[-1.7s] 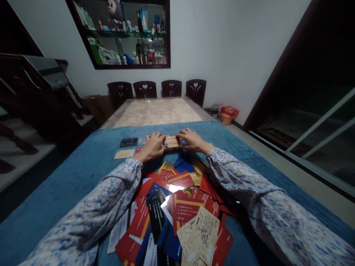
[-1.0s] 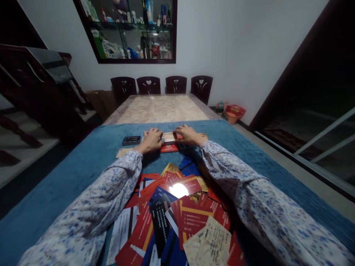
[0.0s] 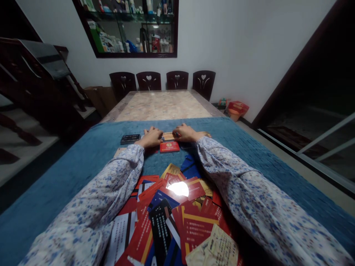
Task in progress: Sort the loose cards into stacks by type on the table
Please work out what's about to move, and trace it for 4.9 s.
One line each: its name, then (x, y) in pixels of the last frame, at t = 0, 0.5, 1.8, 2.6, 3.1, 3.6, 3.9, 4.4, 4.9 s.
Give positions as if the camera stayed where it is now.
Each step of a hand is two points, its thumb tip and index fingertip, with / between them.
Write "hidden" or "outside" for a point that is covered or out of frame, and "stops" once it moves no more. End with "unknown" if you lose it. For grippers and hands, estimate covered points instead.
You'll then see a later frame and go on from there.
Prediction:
black card with white text: hidden hidden hidden (263, 192) (267, 192) (274, 197) (268, 192) (260, 184) (251, 176)
left hand: (161, 140)/(163, 138) (161, 141)/(164, 137) (181, 142)/(183, 145) (230, 165)/(229, 169) (247, 185)/(252, 186) (262, 202)/(255, 201) (255, 194)/(251, 191) (254, 193)/(238, 181) (242, 179)/(231, 176)
right hand: (175, 140)/(175, 137) (176, 139)/(174, 138) (198, 138)/(196, 139) (242, 159)/(239, 161) (267, 178)/(250, 172) (269, 187)/(245, 174) (263, 183)/(243, 172) (257, 178)/(238, 167) (248, 171)/(235, 165)

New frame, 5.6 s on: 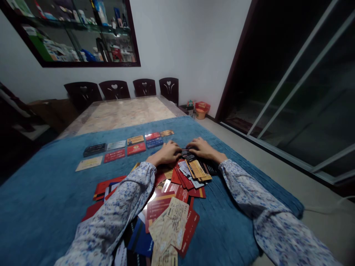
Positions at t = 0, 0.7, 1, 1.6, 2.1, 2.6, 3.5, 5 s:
black card with white text: (187, 154) (185, 151) (186, 149) (186, 144) (185, 143) (184, 143) (182, 146) (182, 143)
left hand: (180, 155)/(181, 155) (177, 152)/(181, 154) (176, 149)/(180, 151) (175, 148)/(180, 150) (176, 148)/(180, 149) (177, 144)/(180, 143) (173, 147)/(178, 143) (173, 149)/(176, 141)
right hand: (189, 150)/(185, 148) (190, 152)/(187, 150) (194, 149)/(188, 148) (192, 145)/(189, 145) (190, 142)/(187, 141) (187, 141)/(184, 141) (189, 144)/(184, 142) (190, 147)/(184, 138)

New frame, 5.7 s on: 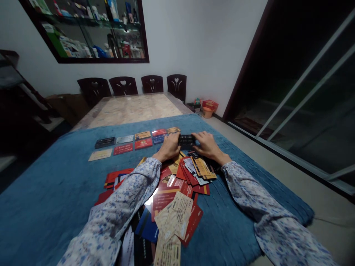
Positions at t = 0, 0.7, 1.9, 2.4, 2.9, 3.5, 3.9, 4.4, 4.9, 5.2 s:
black card with white text: (187, 140) (180, 145) (138, 149) (117, 147) (107, 145) (103, 144) stops
left hand: (178, 146)/(181, 136) (173, 152)/(175, 142) (133, 157)/(135, 147) (114, 156)/(118, 146) (103, 152)/(107, 143) unknown
right hand: (194, 145)/(190, 134) (187, 150)/(183, 140) (149, 153)/(146, 145) (131, 152)/(130, 146) (120, 149)/(119, 142) (116, 147)/(115, 142) (116, 147)/(116, 142) (116, 147)/(115, 144) (115, 147)/(114, 143) (115, 145)/(114, 139)

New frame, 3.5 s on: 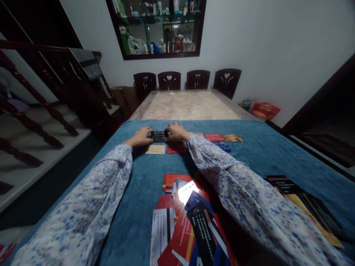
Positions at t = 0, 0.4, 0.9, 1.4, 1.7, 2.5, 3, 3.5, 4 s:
right hand: (166, 141)/(165, 135) (166, 141)/(165, 135) (166, 141)/(164, 137) (165, 141)/(164, 135) (167, 139)/(165, 131) (188, 138)/(184, 139) (206, 145)/(202, 145) (228, 152)/(224, 152) (254, 162)/(247, 162)

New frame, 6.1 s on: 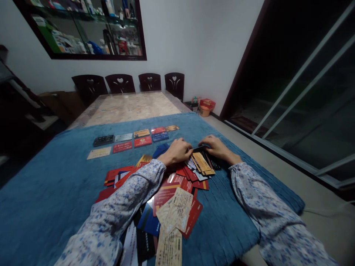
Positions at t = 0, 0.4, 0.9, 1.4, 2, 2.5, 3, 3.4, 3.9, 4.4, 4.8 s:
black card with white text: (198, 149) (196, 146) (195, 142) (195, 139) (192, 140) stops
left hand: (191, 151)/(191, 153) (187, 148)/(186, 154) (185, 146)/(186, 151) (184, 146)/(187, 146) (189, 142)/(191, 143) (187, 144)/(189, 146) (182, 144)/(185, 143) (181, 144)/(185, 141) (182, 148)/(185, 140) stops
right hand: (204, 147)/(197, 147) (203, 146)/(198, 145) (202, 142)/(199, 141) (201, 137)/(199, 137) (196, 139)/(190, 139) (194, 142)/(190, 142) (202, 142)/(197, 140) (201, 144)/(196, 139) (199, 146)/(193, 137) stops

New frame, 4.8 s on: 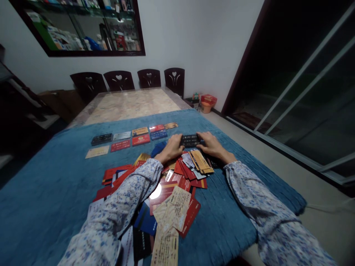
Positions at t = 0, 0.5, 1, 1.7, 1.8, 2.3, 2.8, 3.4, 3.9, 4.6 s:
black card with white text: (190, 140) (190, 140) (187, 140) (166, 142) (161, 143) (139, 146) (121, 146) (107, 142) stops
left hand: (182, 147)/(184, 138) (182, 147)/(184, 141) (178, 147)/(180, 141) (156, 150)/(159, 144) (152, 151)/(155, 144) (130, 154)/(134, 147) (113, 155)/(116, 147) (97, 153)/(102, 144) (96, 148)/(99, 141) (97, 147)/(101, 142)
right hand: (197, 145)/(194, 134) (197, 146)/(193, 137) (194, 146)/(192, 137) (173, 148)/(170, 139) (169, 149)/(166, 140) (148, 151)/(145, 143) (131, 150)/(131, 144) (115, 148)/(116, 141) (112, 144)/(113, 138) (112, 145)/(114, 140)

